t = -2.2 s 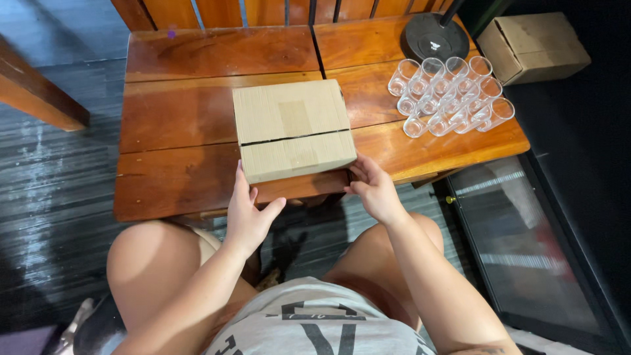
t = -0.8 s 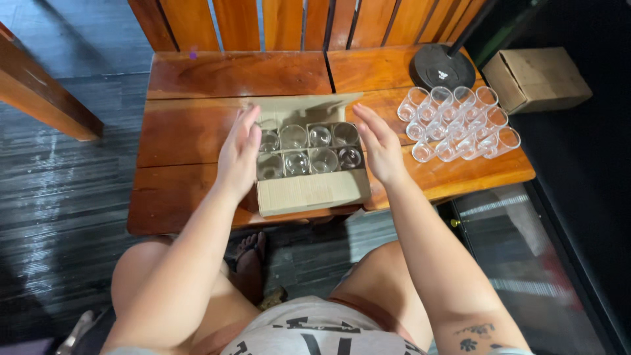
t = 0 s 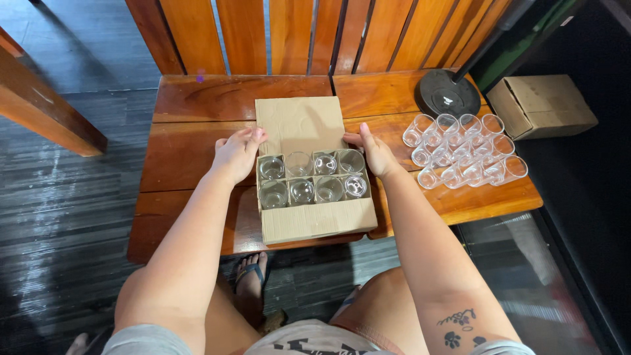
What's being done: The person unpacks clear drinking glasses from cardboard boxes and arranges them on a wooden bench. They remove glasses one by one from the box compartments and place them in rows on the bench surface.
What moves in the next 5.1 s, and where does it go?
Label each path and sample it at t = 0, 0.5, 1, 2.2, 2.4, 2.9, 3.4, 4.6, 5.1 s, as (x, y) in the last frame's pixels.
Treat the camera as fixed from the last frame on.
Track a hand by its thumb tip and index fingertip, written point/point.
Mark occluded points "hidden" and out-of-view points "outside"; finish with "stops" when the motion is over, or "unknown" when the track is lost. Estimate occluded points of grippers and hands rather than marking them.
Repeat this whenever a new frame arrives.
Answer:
cardboard box with dividers: (313, 176) (314, 176) (313, 177) (313, 184) (314, 190) stops
left hand: (258, 127)/(271, 136) (242, 149)/(245, 143) (270, 243)/(258, 222) (254, 236)/(264, 224) (272, 259)/(273, 239) (277, 295)/(274, 280) (274, 284)/(271, 276) (351, 229)/(346, 205) (353, 226)/(347, 203)
right hand: (362, 126)/(341, 139) (389, 166)/(386, 162) (373, 220)/(375, 206) (393, 215)/(379, 214) (382, 246)/(385, 245) (361, 276)/(368, 257) (361, 266)/(367, 257) (365, 230)/(370, 198) (364, 229)/(370, 199)

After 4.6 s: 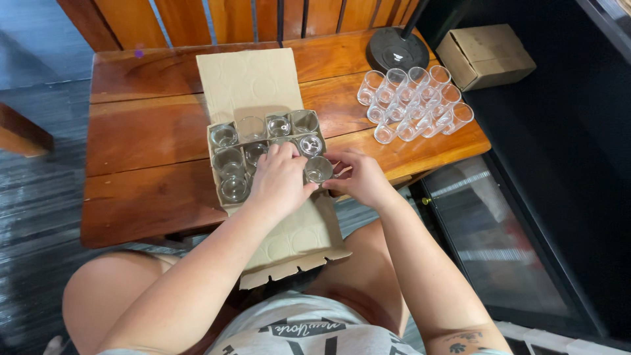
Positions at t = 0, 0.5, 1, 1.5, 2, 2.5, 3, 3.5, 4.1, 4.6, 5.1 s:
clear drinking glass: (317, 170) (318, 170) (336, 139) (348, 100) (349, 91) stops
left hand: (311, 188)/(304, 165) (312, 185)/(304, 164) (335, 152)/(328, 123) (348, 115)/(342, 88) (350, 104)/(345, 80) (352, 100)/(344, 78) (354, 99)/(345, 78) (340, 96)/(329, 79) (283, 177)/(282, 170) stops
right hand: (325, 187)/(327, 156) (323, 186)/(327, 157) (339, 156)/(351, 125) (338, 117)/(362, 98) (340, 109)/(363, 91) (339, 110)/(363, 94) (337, 109)/(362, 93) (338, 124)/(351, 111) (295, 188)/(301, 159) (293, 193)/(296, 161) (294, 192)/(296, 161)

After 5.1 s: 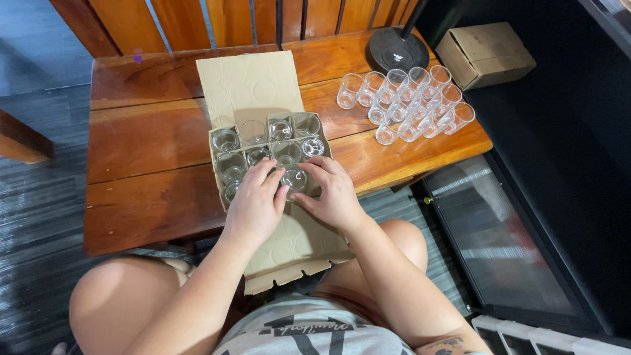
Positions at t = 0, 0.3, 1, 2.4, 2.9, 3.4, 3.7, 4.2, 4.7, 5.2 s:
clear drinking glass: (294, 180) (295, 181) (295, 180) (301, 172) (330, 158) (344, 149) (352, 135) (359, 117) (363, 110) (365, 109)
left hand: (287, 186)/(284, 170) (287, 185)/(285, 171) (288, 186)/(285, 170) (277, 176)/(289, 161) (317, 154)/(320, 158) (349, 147)/(326, 135) (358, 144)/(334, 117) (361, 130)/(351, 105) (363, 124)/(351, 103) (367, 120)/(355, 102)
right hand: (297, 196)/(299, 165) (297, 196)/(300, 165) (296, 196)/(299, 165) (292, 193)/(303, 160) (324, 175)/(351, 147) (337, 169)/(364, 147) (348, 155)/(372, 137) (346, 140)/(369, 124) (346, 141)/(375, 120) (345, 141)/(375, 120)

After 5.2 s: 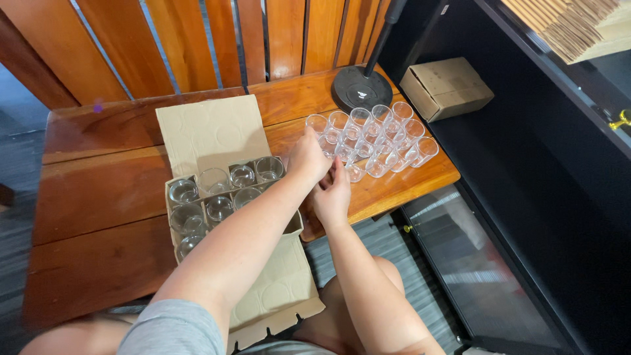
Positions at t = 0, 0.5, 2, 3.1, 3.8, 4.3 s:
left hand: (329, 160)/(316, 143) (327, 161)/(311, 143) (212, 255)/(208, 230) (217, 250)/(213, 226) stops
right hand: (311, 179)/(340, 157) (311, 182)/(339, 159) (237, 249)/(233, 221) stops

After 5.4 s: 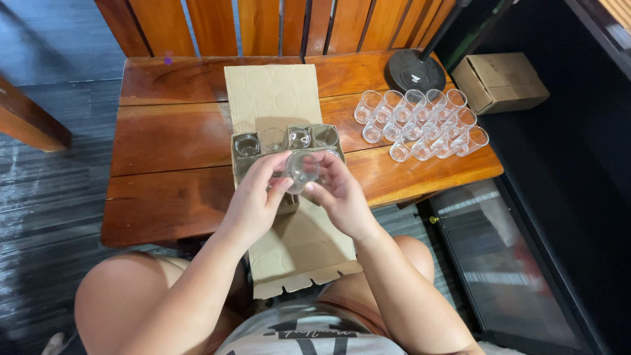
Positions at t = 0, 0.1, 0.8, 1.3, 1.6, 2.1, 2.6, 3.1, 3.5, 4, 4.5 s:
clear drinking glass: (302, 171) (311, 164) (383, 149) (388, 147) (388, 147) (388, 147) stops
left hand: (291, 179)/(290, 152) (300, 173)/(300, 143) (379, 154)/(378, 135) (392, 161)/(379, 139) (393, 159)/(378, 137) (393, 159)/(377, 136) (392, 156)/(376, 132) (320, 132)/(308, 117) (243, 196)/(238, 179) (241, 208)/(237, 189) (245, 209)/(244, 188)
right hand: (304, 187)/(310, 157) (314, 180)/(321, 149) (370, 167)/(403, 145) (383, 156)/(399, 151) (382, 156)/(399, 149) (385, 156)/(400, 149) (385, 163)/(401, 157) (383, 164)/(393, 162) (331, 166)/(338, 158) (275, 199)/(269, 181) (270, 205)/(264, 183)

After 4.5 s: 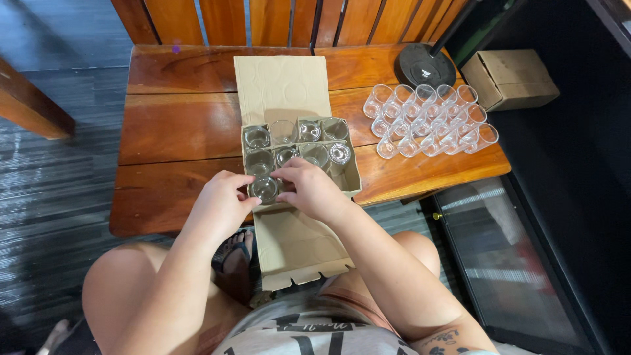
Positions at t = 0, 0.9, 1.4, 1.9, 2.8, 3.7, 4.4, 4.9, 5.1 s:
clear drinking glass: (263, 189) (266, 187) (266, 184) (289, 164) (347, 136) (369, 91) (370, 95) (377, 88) (377, 88)
left hand: (255, 202)/(253, 181) (258, 202)/(251, 180) (260, 193)/(255, 175) (297, 172)/(287, 145) (348, 145)/(321, 112) (360, 107)/(358, 81) (364, 110)/(356, 86) (364, 97)/(352, 73) (412, 127)/(421, 112)
right hand: (280, 198)/(274, 176) (274, 201)/(273, 178) (278, 199)/(275, 171) (289, 184)/(300, 149) (334, 158)/(360, 138) (349, 124)/(366, 102) (351, 127)/(365, 105) (354, 138)/(363, 116) (342, 138)/(346, 109)

